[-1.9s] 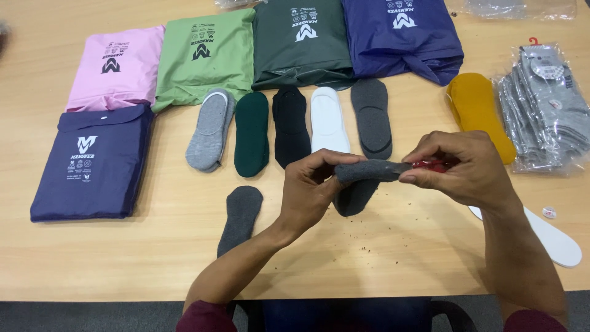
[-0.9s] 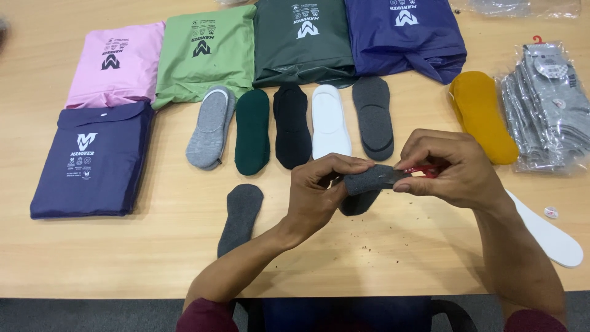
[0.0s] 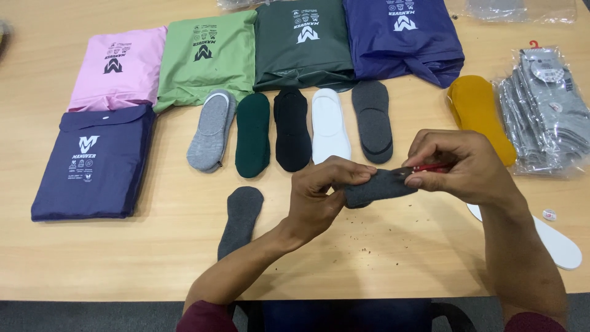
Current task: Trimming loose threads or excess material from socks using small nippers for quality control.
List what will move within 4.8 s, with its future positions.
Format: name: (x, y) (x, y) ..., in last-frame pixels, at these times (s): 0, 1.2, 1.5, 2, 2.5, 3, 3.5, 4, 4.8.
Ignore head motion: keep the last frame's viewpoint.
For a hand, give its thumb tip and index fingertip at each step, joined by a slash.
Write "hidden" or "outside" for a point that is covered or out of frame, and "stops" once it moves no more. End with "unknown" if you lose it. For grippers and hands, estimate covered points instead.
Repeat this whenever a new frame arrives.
dark gray no-show sock: (378, 188) (370, 192) (378, 181) (367, 172) (370, 167) (369, 170) (366, 177) (370, 177) (368, 182)
red thread nippers: (420, 169) (427, 169) (425, 151) (421, 149) (415, 158) (415, 157) (406, 161) (419, 156) (419, 163)
left hand: (353, 186)/(368, 178) (363, 177)/(348, 169) (359, 169)/(359, 158) (349, 158)/(333, 135) (362, 173)/(359, 138) (357, 170)/(358, 143) (351, 168)/(336, 126) (360, 171)/(353, 166) (359, 175)/(359, 164)
right hand: (407, 185)/(407, 171) (403, 186)/(406, 159) (403, 156)/(410, 142) (395, 159)/(408, 137) (392, 164)/(391, 145) (389, 160)/(396, 145) (378, 174)/(388, 156) (400, 170)/(399, 145) (394, 174)/(396, 157)

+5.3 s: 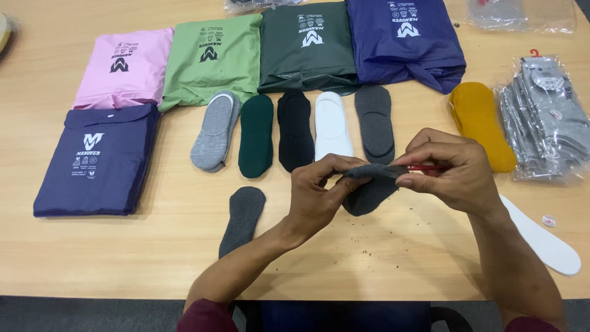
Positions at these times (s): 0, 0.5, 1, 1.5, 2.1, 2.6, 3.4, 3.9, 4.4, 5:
dark gray no-show sock: (372, 184) (373, 187) (374, 190) (372, 193) (371, 194) (373, 200) (373, 199) (372, 201) (372, 203) (377, 204)
red thread nippers: (419, 168) (413, 170) (411, 173) (410, 175) (408, 178) (404, 178) (400, 179) (401, 182) (400, 184) (410, 176)
left hand: (365, 178)/(366, 167) (367, 178)/(369, 170) (370, 182)/(371, 173) (371, 182)/(373, 176) (374, 183)/(377, 176) (374, 186)/(379, 180) (375, 185)/(378, 177) (376, 187)/(381, 180) stops
right hand: (397, 183)/(396, 163) (393, 184)/(392, 162) (391, 189)/(388, 167) (383, 192)/(387, 173) (382, 189)/(386, 176) (378, 191)/(382, 172) (383, 186)/(386, 173) (383, 193)/(386, 179) (383, 195)/(384, 181) (389, 188)/(396, 168)

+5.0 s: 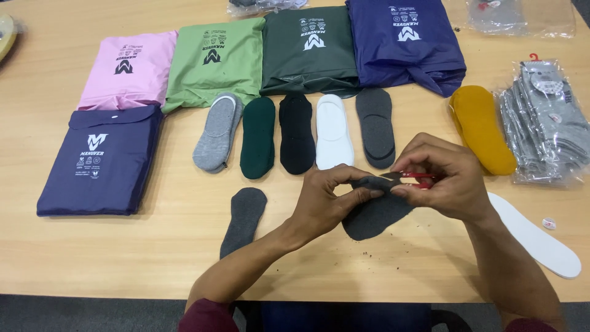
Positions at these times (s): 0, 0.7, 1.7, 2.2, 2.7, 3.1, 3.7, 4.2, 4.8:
dark gray no-show sock: (377, 205) (376, 207) (368, 172) (373, 159) (378, 162) (373, 176) (367, 171) (373, 166) (372, 175)
red thread nippers: (409, 177) (408, 182) (422, 156) (444, 155) (444, 150) (437, 151) (438, 152) (443, 161) (450, 163)
left hand: (377, 190)/(380, 180) (381, 195)/(381, 183) (357, 165)/(354, 153) (360, 164)/(352, 135) (367, 169)/(339, 131) (357, 162)/(344, 137) (349, 162)/(348, 141) (367, 175)/(351, 137) (361, 169)/(359, 149)
right hand: (389, 189)/(396, 168) (384, 193)/(387, 177) (393, 165)/(415, 171) (398, 159)/(435, 169) (398, 156)/(433, 166) (395, 156)/(432, 164) (400, 157)/(432, 168) (392, 170)/(433, 174) (393, 163)/(433, 179)

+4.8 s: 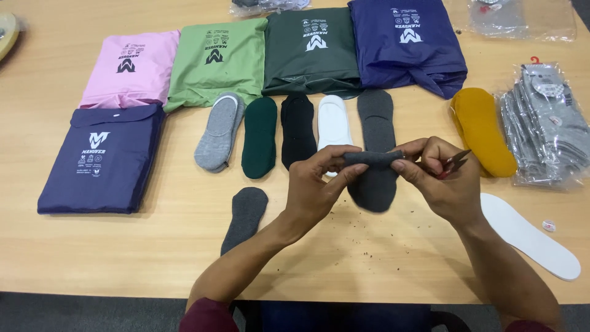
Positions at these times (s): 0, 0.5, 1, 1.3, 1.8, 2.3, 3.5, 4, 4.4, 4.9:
dark gray no-show sock: (374, 175) (382, 184) (370, 170) (368, 170) (372, 177) (371, 175) (371, 172) (364, 166) (371, 174) (371, 176)
red thread nippers: (452, 164) (443, 163) (412, 162) (415, 166) (409, 172) (422, 170) (432, 174) (429, 188) (430, 172) (430, 153)
left hand: (364, 169)/(361, 149) (382, 195)/(376, 154) (367, 174)/(363, 161) (365, 177)/(360, 165) (370, 182)/(367, 172) (371, 182)/(363, 172) (370, 177)/(368, 164) (361, 166)/(363, 155) (372, 173)/(369, 159) (367, 170)/(361, 154)
right hand: (395, 163)/(435, 180) (395, 166)/(428, 172) (392, 158)/(390, 148) (398, 168)/(404, 172) (390, 171)/(402, 179) (408, 178)/(415, 181) (390, 186)/(391, 160) (397, 197)/(389, 196) (387, 181)/(393, 161) (405, 152)/(402, 158)

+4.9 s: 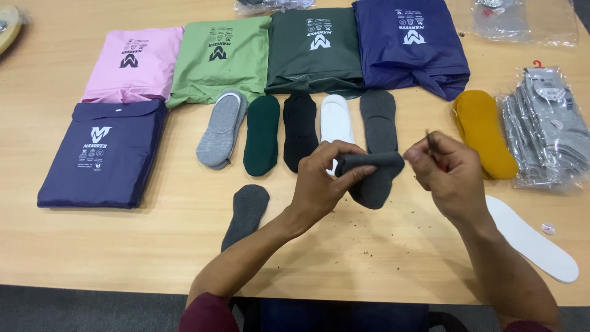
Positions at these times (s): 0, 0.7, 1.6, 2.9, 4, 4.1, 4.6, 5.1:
dark gray no-show sock: (374, 175) (376, 164) (378, 176) (375, 190) (375, 195) (375, 195) (378, 200) (378, 200)
red thread nippers: (434, 153) (426, 157) (419, 169) (412, 182) (412, 187) stops
left hand: (371, 169)/(366, 152) (364, 162)/(363, 146) (374, 175)/(373, 161) (370, 184)/(377, 175) (377, 194)/(381, 183) (376, 194)/(380, 182) (381, 198)/(383, 184) (383, 198)/(382, 185)
right hand: (409, 152)/(406, 158) (402, 161)/(404, 156) (397, 177)/(411, 167) (390, 195)/(410, 185) (390, 198)/(410, 189) (389, 202)/(406, 186) stops

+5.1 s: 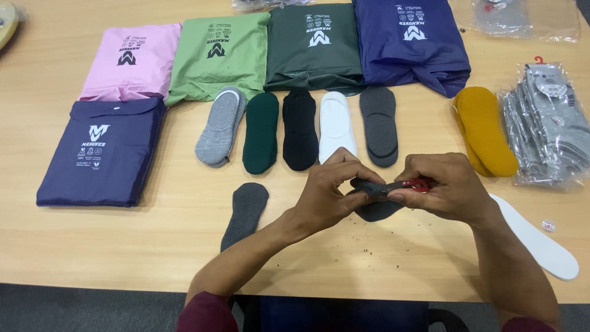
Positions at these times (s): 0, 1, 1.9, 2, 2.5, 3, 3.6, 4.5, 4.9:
dark gray no-show sock: (377, 197) (378, 202) (379, 206) (380, 205) (380, 210) (378, 211) (377, 211) (355, 150) (358, 156)
red thread nippers: (410, 185) (411, 187) (410, 186) (411, 184) (410, 187) (409, 186) (411, 184) (409, 201) (442, 173)
left hand: (382, 196)/(382, 183) (380, 197)/(383, 186) (384, 200)/(380, 187) (386, 200)/(381, 188) (388, 203)/(382, 191) (387, 203)/(380, 192) (389, 202)/(383, 190) (340, 140)/(340, 123) (344, 143)/(325, 135)
right hand: (392, 198)/(402, 187) (390, 199)/(406, 190) (390, 198)/(402, 187) (391, 202)/(404, 184) (388, 198)/(402, 191) (387, 203)/(400, 186) (388, 194)/(400, 184) (393, 216)/(409, 211) (403, 190)/(442, 179)

